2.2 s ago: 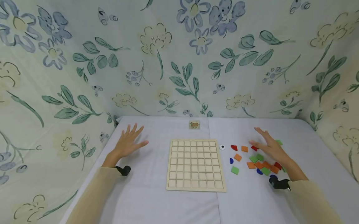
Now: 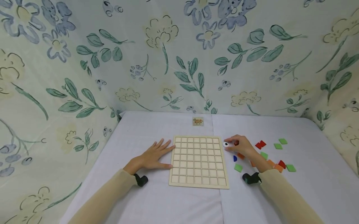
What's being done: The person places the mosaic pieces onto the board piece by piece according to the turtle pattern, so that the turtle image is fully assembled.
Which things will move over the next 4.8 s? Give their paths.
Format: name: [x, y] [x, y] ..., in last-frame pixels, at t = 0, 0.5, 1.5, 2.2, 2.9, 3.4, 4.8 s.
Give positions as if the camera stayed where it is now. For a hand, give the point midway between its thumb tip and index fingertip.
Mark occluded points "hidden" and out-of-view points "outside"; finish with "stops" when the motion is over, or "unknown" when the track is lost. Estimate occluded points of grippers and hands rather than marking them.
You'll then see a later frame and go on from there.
white eye tile with black dot: [226, 144] [226, 145] [196, 137] [178, 142] stops
right hand: [228, 145] [228, 146] [198, 139] [180, 144] [179, 146] [179, 146] [234, 131]

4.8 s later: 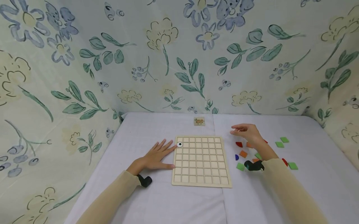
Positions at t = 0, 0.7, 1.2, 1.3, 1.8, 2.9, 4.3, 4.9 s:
red quarter-circle tile: [260, 144] [260, 144] [260, 144] [260, 144] [261, 143] [259, 143] [242, 135] [209, 137]
right hand: [235, 130] [260, 135] [264, 141] [263, 142] [263, 143] [262, 144] [244, 137] [211, 138]

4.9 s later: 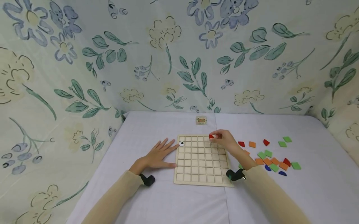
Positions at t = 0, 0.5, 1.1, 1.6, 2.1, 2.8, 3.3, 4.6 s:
red quarter-circle tile: [211, 136] [196, 140] [188, 142] stops
right hand: [213, 138] [197, 141] [190, 144] [189, 145] [188, 145] [190, 144] [203, 139] [247, 163]

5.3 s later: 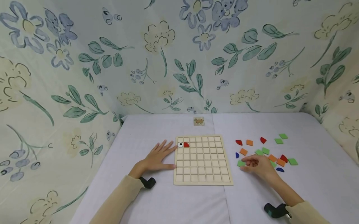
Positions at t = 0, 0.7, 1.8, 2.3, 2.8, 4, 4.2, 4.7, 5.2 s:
green square tile: [241, 164] [241, 163] [213, 150] [193, 146] [182, 148] [180, 150] stops
right hand: [245, 166] [246, 166] [216, 151] [197, 148] [185, 149] [182, 151] [182, 151] [183, 150] [198, 144]

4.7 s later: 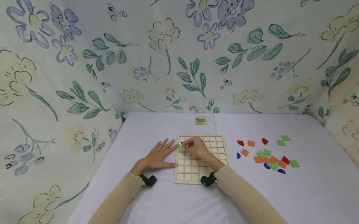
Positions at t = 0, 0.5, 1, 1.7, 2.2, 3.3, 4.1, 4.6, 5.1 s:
right hand: [185, 149] [200, 143] [229, 139] [266, 137] [280, 137] [288, 142] [286, 143] stops

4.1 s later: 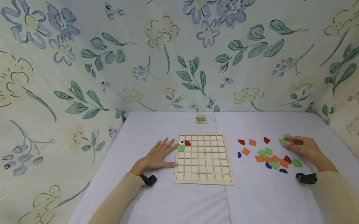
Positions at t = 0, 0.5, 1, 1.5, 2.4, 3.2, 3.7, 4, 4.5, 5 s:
green square tile: [283, 141] [282, 142] [282, 142] [282, 140] [259, 138] [226, 142] [209, 144] [203, 144] [194, 146] [189, 147]
right hand: [289, 142] [289, 143] [289, 144] [289, 141] [266, 140] [232, 144] [215, 146] [208, 146] [199, 147] [194, 148]

